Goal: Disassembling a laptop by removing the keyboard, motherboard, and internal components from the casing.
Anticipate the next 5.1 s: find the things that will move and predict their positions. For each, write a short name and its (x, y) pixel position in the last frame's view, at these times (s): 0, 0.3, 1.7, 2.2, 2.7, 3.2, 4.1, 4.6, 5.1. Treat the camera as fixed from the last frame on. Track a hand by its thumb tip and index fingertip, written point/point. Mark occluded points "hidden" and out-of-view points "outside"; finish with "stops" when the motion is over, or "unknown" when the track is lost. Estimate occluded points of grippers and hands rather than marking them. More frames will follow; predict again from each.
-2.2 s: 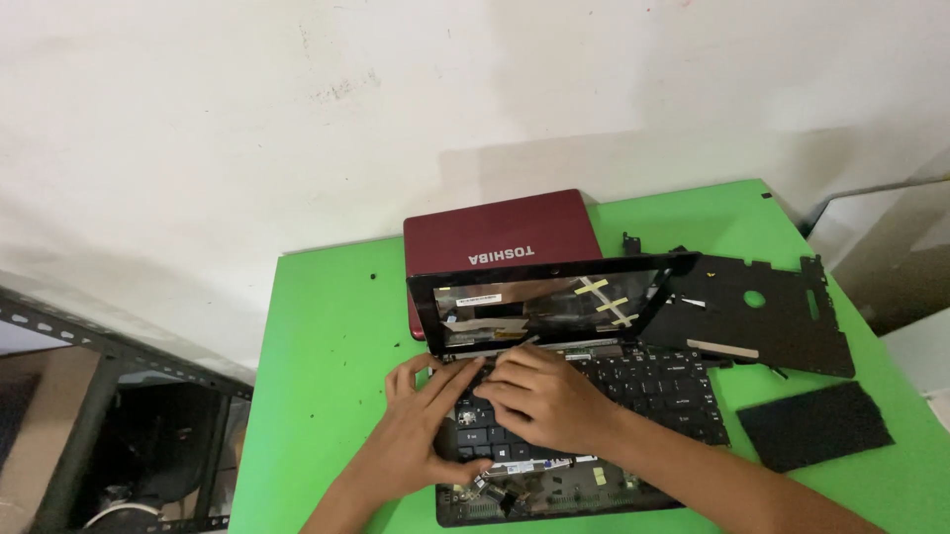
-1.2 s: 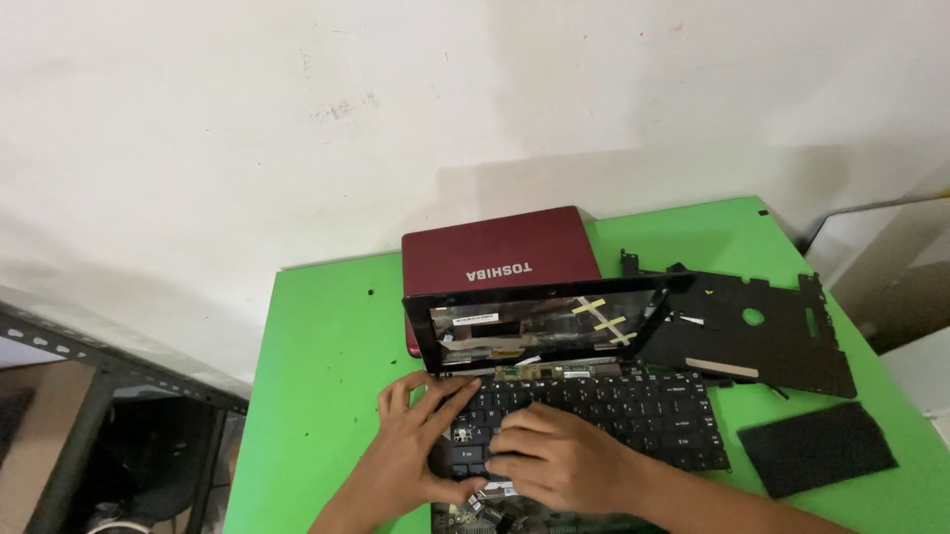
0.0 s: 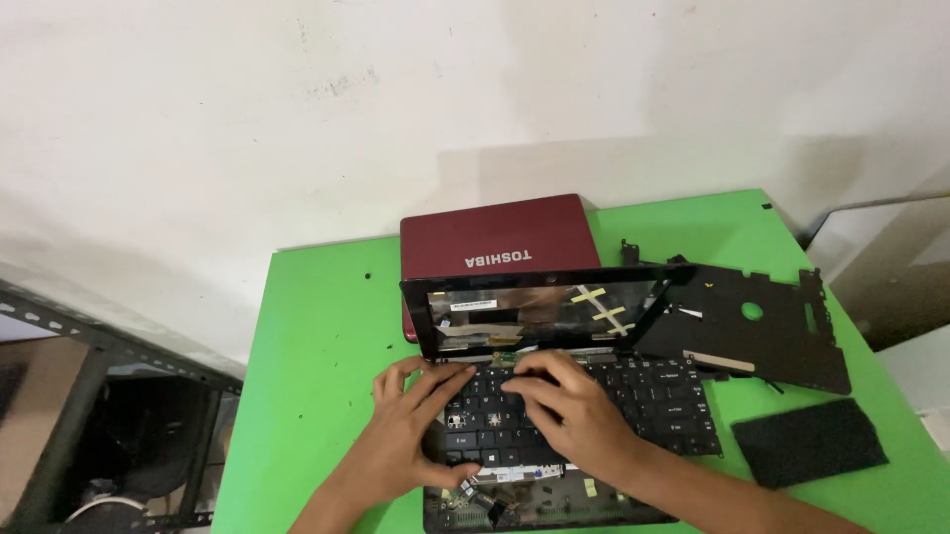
black laptop keyboard: (582, 411) (580, 412) (583, 422) (574, 422) (565, 427) stops
small black wiping cloth: (536, 378) hidden (532, 392) (549, 407) (536, 400) (549, 385) (542, 392) (535, 400) (533, 408)
left hand: (481, 470)/(473, 371) (481, 471)/(473, 371) (479, 479)/(474, 377) (484, 467)/(488, 388) (505, 472)/(495, 397) stops
right hand: (523, 396)/(503, 384) (512, 423)/(505, 423) (519, 421)/(510, 398) (535, 441)/(518, 431) (540, 424)/(496, 415) (559, 445)/(523, 441) (548, 398)/(532, 392) (545, 414)/(522, 405) (541, 415)/(526, 411)

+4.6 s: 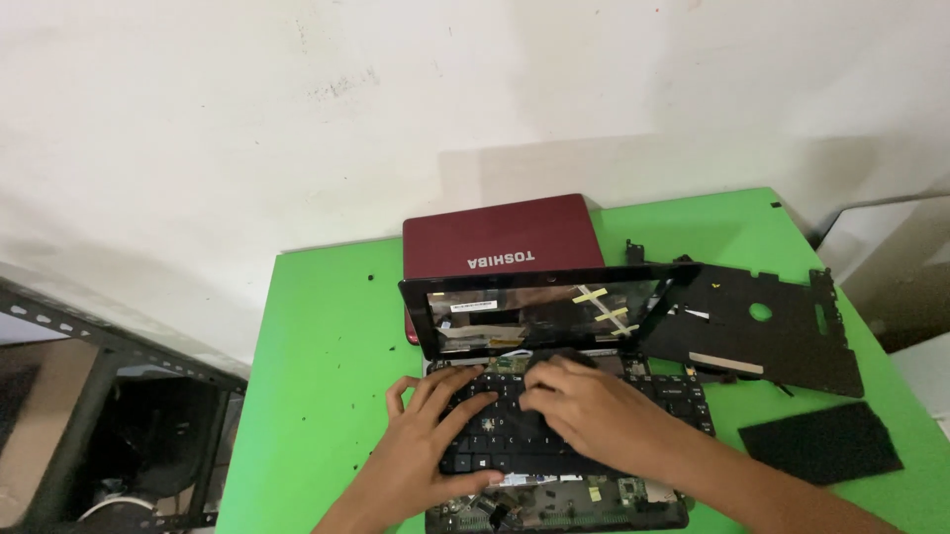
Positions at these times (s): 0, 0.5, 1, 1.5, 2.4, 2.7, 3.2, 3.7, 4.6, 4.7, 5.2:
small black wiping cloth: (536, 400) (534, 409) (530, 398) (542, 409) (549, 420) (552, 471) (548, 423) (550, 409) (572, 459) (566, 414) (575, 447)
right hand: (546, 414)/(523, 406) (543, 416)/(527, 412) (539, 390)/(524, 385) (558, 404)/(547, 406) (562, 411)/(549, 413) (572, 465)/(560, 463) (572, 412)/(555, 415) (574, 396)/(555, 400) (589, 435)/(566, 453) (586, 393)/(562, 398) (596, 419)/(571, 432)

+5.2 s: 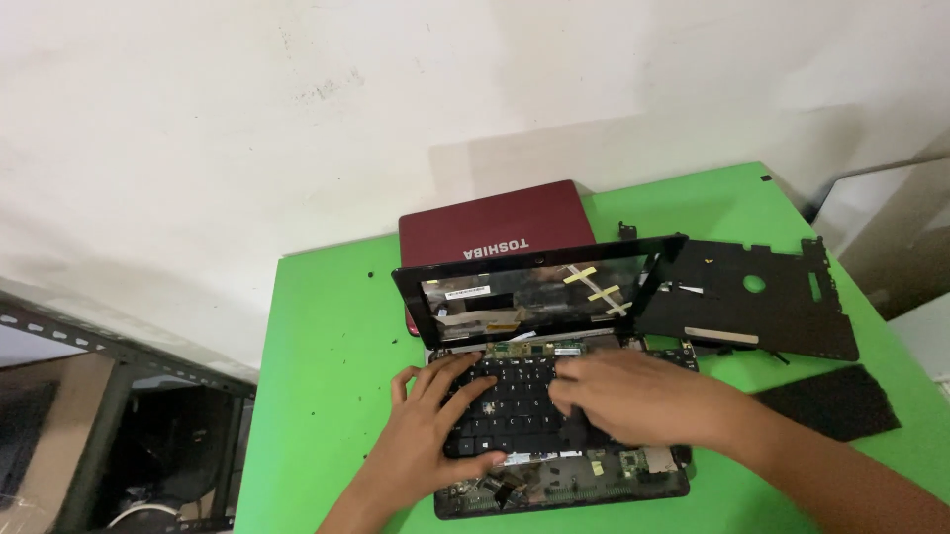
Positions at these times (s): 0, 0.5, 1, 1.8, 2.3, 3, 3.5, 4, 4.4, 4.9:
small black wiping cloth: (574, 427) (589, 455) (579, 421) (564, 373) (565, 414) (593, 389) (597, 427) (603, 440) (612, 390) (618, 386)
right hand: (594, 399)/(571, 413) (609, 429)/(587, 441) (598, 448)/(587, 456) (592, 362)/(567, 359) (596, 392)/(583, 403) (620, 384)/(601, 381) (628, 403)/(607, 412) (622, 431)/(603, 433) (601, 361)/(584, 351) (614, 349)/(586, 336)

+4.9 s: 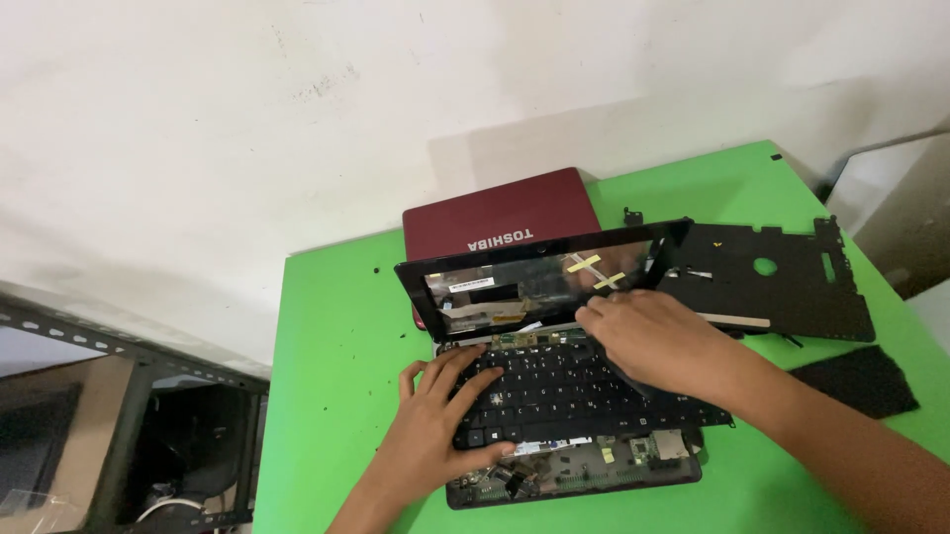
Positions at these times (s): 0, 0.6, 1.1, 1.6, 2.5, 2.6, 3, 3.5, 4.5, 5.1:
black laptop keyboard: (577, 390) (577, 390) (574, 386) (555, 386) (545, 395) (545, 392) (550, 392) (553, 389) (562, 398) (567, 396)
small black wiping cloth: (623, 374) (611, 365) (601, 358) (593, 363) (577, 374) (582, 384) (589, 368) (580, 423) (633, 357) (635, 371)
left hand: (514, 446)/(500, 371) (515, 445)/(501, 372) (510, 444)/(499, 371) (497, 438)/(496, 373) (549, 411)/(546, 365) (548, 411)/(548, 365) (551, 407)/(546, 362) (568, 421)/(553, 363) stops
right hand: (619, 337)/(590, 325) (615, 445)/(598, 454) (622, 354)/(599, 338) (617, 363)/(572, 352) (609, 396)/(580, 377) (610, 403)/(585, 387) (617, 380)/(595, 360) (610, 437)/(585, 426) (637, 366)/(619, 365) (626, 390)/(619, 379)

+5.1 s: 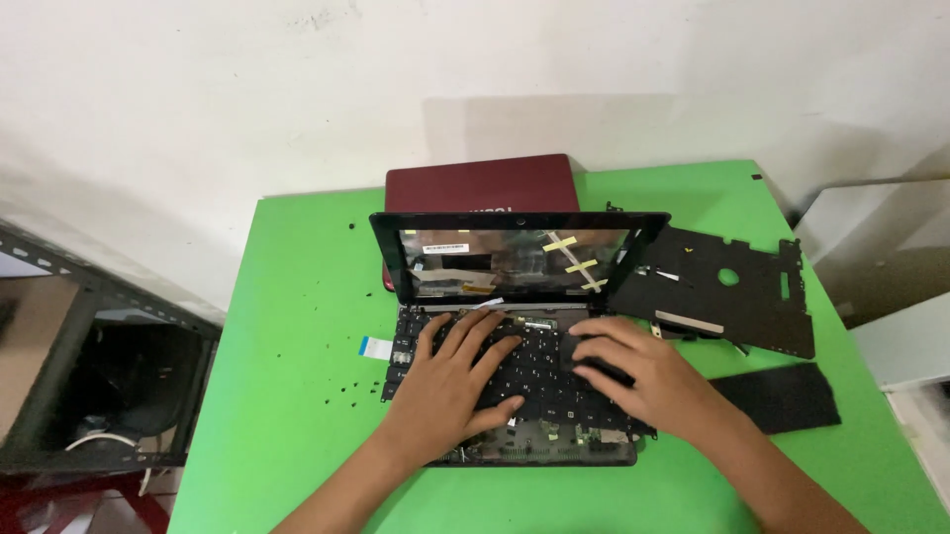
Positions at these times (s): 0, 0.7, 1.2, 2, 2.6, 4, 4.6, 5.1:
black laptop keyboard: (522, 371) (505, 374) (511, 373) (504, 373) (507, 372) (527, 376) (514, 376) (511, 371)
red ASUS laptop lid: (512, 260) (512, 260) (512, 260) (512, 260) (512, 260) (512, 260) (512, 260) (527, 277)
small black wiping cloth: (591, 356) (618, 352) (617, 362) (636, 370) (646, 354) (604, 351) (596, 345) (590, 348)
left hand: (524, 398)/(516, 339) (523, 397)/(512, 338) (521, 396)/(511, 338) (518, 393)/(511, 337) (519, 393)/(511, 335) (531, 420)/(498, 325) (429, 279)/(386, 204) (435, 277)/(450, 249)
right hand: (579, 372)/(574, 362) (597, 359)/(586, 343) (595, 369)/(584, 359) (613, 380)/(604, 374) (619, 363)/(617, 352) (589, 353)/(574, 325) (567, 435)/(551, 329) (567, 436)/(557, 336)

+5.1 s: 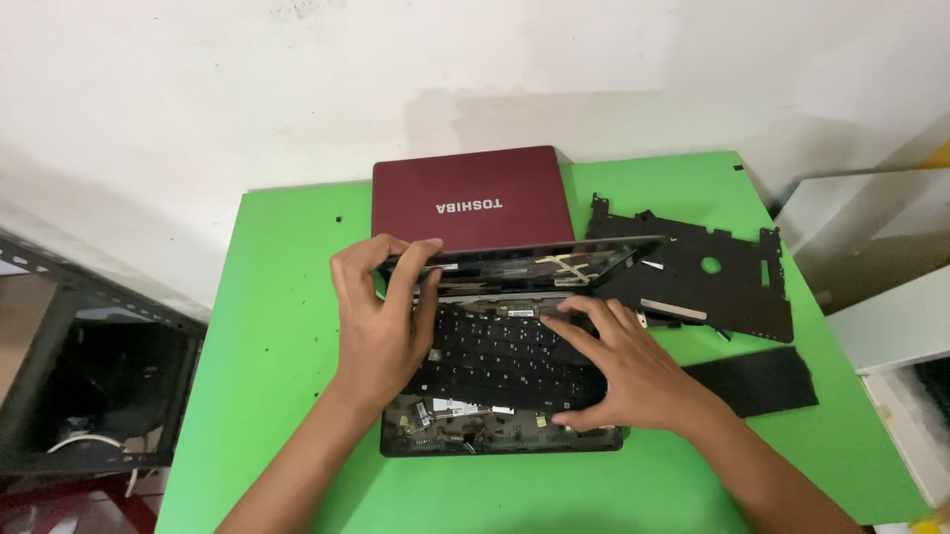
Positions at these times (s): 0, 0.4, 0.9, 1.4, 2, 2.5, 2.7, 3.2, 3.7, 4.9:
black laptop keyboard: (502, 360) (377, 402) stops
red ASUS laptop lid: (517, 268) (532, 331) (526, 382) (522, 395) (518, 396) (518, 400) (517, 402) (519, 402) (527, 403) (528, 405)
small black wiping cloth: (579, 338) (641, 430) (778, 439) (612, 376) (517, 345) (524, 390) (523, 391) (532, 386) (580, 309) (574, 318)
left hand: (425, 269)/(439, 240) (452, 369)/(456, 353) (491, 474)/(486, 458) (492, 474)/(497, 469) (469, 331)/(476, 320) (455, 324)/(461, 324) stops
right hand: (557, 425)/(546, 327) (598, 455)/(591, 436) (735, 473)/(718, 454) (587, 387)/(584, 381) (529, 359)/(499, 317) (522, 388)/(510, 373) (524, 390)/(514, 374) (525, 392)/(523, 376) (576, 314)/(581, 302) (570, 324)/(566, 308)

